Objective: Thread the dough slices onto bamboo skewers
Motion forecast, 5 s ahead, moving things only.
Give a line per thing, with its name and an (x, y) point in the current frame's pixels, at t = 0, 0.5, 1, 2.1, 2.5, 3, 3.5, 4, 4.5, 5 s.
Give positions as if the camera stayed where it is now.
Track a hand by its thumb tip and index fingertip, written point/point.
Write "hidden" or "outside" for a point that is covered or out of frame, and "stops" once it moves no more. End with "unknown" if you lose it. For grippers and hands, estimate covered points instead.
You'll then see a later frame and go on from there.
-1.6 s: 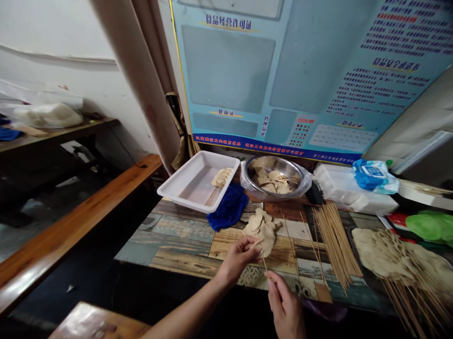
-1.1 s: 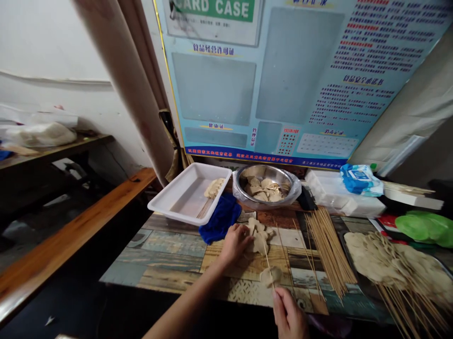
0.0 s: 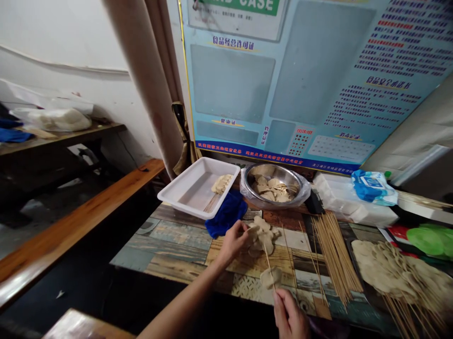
bamboo skewer: (270, 269) (263, 267) (263, 267) (263, 272) (263, 279) (269, 272) (263, 271) (258, 271) (259, 271) (257, 268)
pale dough slice: (271, 277) (264, 277) (265, 277) (263, 273) (262, 277) (269, 278) (264, 279) (259, 279) (260, 277) (257, 273)
pale dough slice: (253, 232) (258, 236) (258, 241) (260, 252) (259, 259) (267, 263) (261, 263) (256, 263) stops
pale dough slice: hidden hidden hidden (247, 238) (247, 238) (249, 237) (251, 237) (253, 236) (253, 243) (251, 246)
left hand: (251, 231)/(247, 233) (253, 232)/(252, 233) (257, 242)/(255, 236) (259, 256)/(259, 252) (260, 261)/(261, 266) (243, 240)/(246, 234) (246, 232)/(243, 232) (247, 235)/(247, 236) (250, 244)/(249, 238) (251, 248)/(249, 243)
right hand: (277, 298)/(271, 297) (272, 297)/(265, 296) (273, 297)/(264, 291) (269, 292)/(261, 286) (272, 306)/(263, 297) (280, 310)/(270, 300) (275, 309)/(266, 300) (268, 306)/(260, 299) (270, 306)/(261, 297) (268, 297)/(258, 291)

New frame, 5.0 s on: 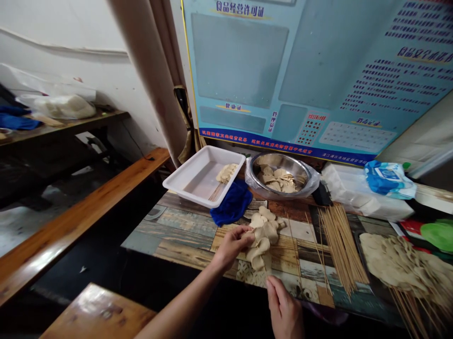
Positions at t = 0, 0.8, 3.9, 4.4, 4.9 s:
pale dough slice: (261, 262) (261, 266) hidden hidden (260, 273)
left hand: (256, 237)/(253, 232) (255, 240)/(258, 237) (246, 236)/(248, 227) (244, 238)/(248, 234) (250, 237)/(254, 236)

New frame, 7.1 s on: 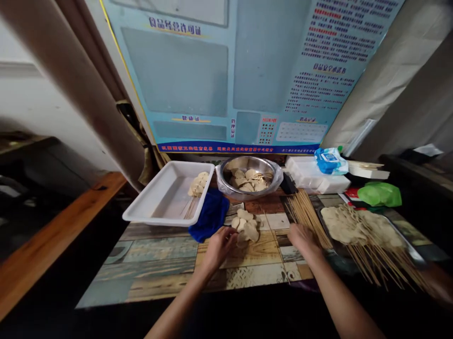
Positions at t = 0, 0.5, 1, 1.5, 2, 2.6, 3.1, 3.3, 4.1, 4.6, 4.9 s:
bamboo skewer: (273, 236) (277, 230) (264, 246) (243, 263) (241, 265) (244, 266) (246, 265) (246, 265) (260, 258) (247, 257) (247, 257)
pale dough slice: hidden hidden (245, 231) (230, 234) (230, 237) (232, 238) (236, 241) (239, 243) (261, 262) (249, 263) (249, 262)
left hand: (237, 234)/(239, 234) (254, 236)/(257, 236) (241, 229)/(241, 226) (225, 231)/(226, 230) (227, 235)/(228, 234) (230, 237)/(232, 234) (235, 239)/(235, 237) (237, 240)/(237, 235) (237, 220)/(236, 221) (234, 225)/(235, 224) (236, 230)/(237, 227)
right hand: (287, 233)/(291, 231) (276, 247)/(281, 246) (275, 270)/(266, 269) (263, 291)/(254, 286) (261, 293)/(253, 288) (264, 294)/(257, 284) (265, 293)/(257, 284) (265, 293)/(256, 286) (274, 286)/(265, 283) (264, 284)/(254, 284) (264, 284)/(255, 284)

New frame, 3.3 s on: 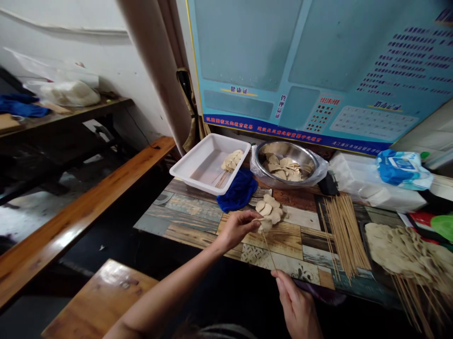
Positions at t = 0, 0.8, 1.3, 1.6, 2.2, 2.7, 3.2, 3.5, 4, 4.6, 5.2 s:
bamboo skewer: (268, 249) (280, 247) (268, 243) (269, 243) (271, 242) (273, 246) (284, 245) (282, 244) (281, 246) stops
pale dough slice: (264, 226) (281, 252) (269, 248) (269, 247) (271, 248) (272, 245) (285, 250) stops
pale dough slice: hidden (262, 208) (266, 209) (266, 210) (265, 214) (270, 229) (282, 238) stops
pale dough slice: hidden hidden hidden hidden hidden hidden hidden hidden hidden (262, 213) (255, 222)
left hand: (263, 222)/(263, 218) (264, 204)/(262, 205) (262, 207)/(262, 207) (264, 213)/(264, 210) (266, 218)/(264, 216) (271, 232)/(268, 234) (263, 209)/(265, 206) (261, 209)/(262, 208) (261, 215)/(264, 206) (259, 206)/(260, 210) (254, 220)/(256, 221)
right hand: (281, 282)/(272, 272) (293, 280)/(281, 273) (281, 274)/(269, 269) (281, 273)/(270, 269) (281, 275)/(271, 267) (281, 270)/(272, 263) (294, 275)/(284, 267) (292, 275)/(283, 266) stops

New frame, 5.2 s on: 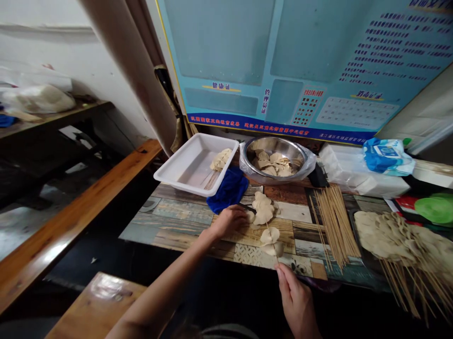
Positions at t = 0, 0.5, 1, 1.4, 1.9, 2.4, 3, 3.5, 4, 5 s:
bamboo skewer: (273, 245) (267, 245) (263, 246) (257, 245) (257, 246) (259, 244) (257, 246) (266, 246) (263, 244) (259, 247)
pale dough slice: (273, 249) (267, 248) (264, 251) (258, 252) (259, 254) (259, 250) (256, 248) (267, 258) (267, 259) (262, 259)
pale dough slice: (270, 236) (264, 236) (261, 239) (254, 240) (255, 242) (256, 239) (254, 237) (265, 247) (264, 248) (258, 248)
pale dough slice: (246, 220) (245, 223) (244, 218) (245, 213) (247, 217) (249, 220) (248, 225) (262, 236) (260, 237) (254, 237)
left hand: (245, 219)/(247, 219) (245, 213)/(245, 213) (244, 213)/(245, 216) (242, 211)/(242, 211) (245, 215)/(245, 213) (249, 222)/(248, 218) (251, 230)/(253, 227) (251, 229)/(252, 225) (245, 213)/(244, 215) (247, 218)/(248, 215)
right hand: (281, 274)/(272, 265) (275, 274)/(267, 266) (273, 277)/(265, 269) (267, 276)/(260, 269) (269, 277)/(261, 268) (269, 276)/(262, 267) (266, 271)/(258, 266) (274, 274)/(266, 268) (273, 275)/(265, 270) (268, 275)/(261, 268)

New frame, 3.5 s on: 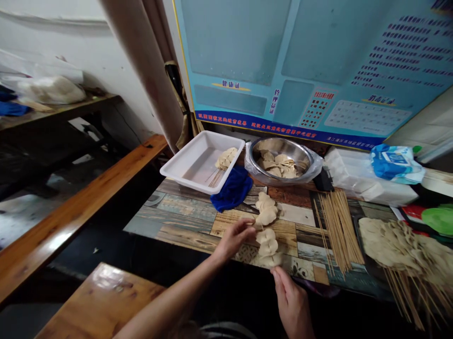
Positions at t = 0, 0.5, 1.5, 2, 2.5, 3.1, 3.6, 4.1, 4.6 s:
bamboo skewer: (269, 247) (266, 245) (262, 248) (262, 248) (256, 246) (238, 206) (217, 168) hidden hidden
pale dough slice: (270, 259) (269, 260) (265, 259) (265, 262) (256, 253) (236, 202) (217, 162) hidden hidden
pale dough slice: (268, 248) (267, 249) (261, 249) (261, 250) (253, 240) (233, 191) hidden hidden hidden
pale dough slice: (265, 236) (263, 238) (258, 238) (258, 238) (252, 229) (230, 182) hidden hidden hidden
pale dough slice: hidden (250, 217) (253, 219) (255, 222) (247, 220) (228, 174) hidden hidden hidden
left hand: (255, 229)/(256, 225) (249, 213)/(248, 214) (252, 218)/(253, 215) (253, 222)/(252, 216) (249, 222)/(250, 218) (228, 209)/(233, 203) (224, 218)/(227, 217) (222, 221)/(225, 218) (255, 223)/(254, 221)
right hand: (277, 275)/(268, 269) (276, 277)/(267, 271) (271, 276)/(263, 269) (271, 277)/(264, 270) (267, 275)/(260, 275) (243, 236)/(243, 245) (208, 163)/(212, 162) (212, 175)/(215, 170) (320, 237)/(324, 235)

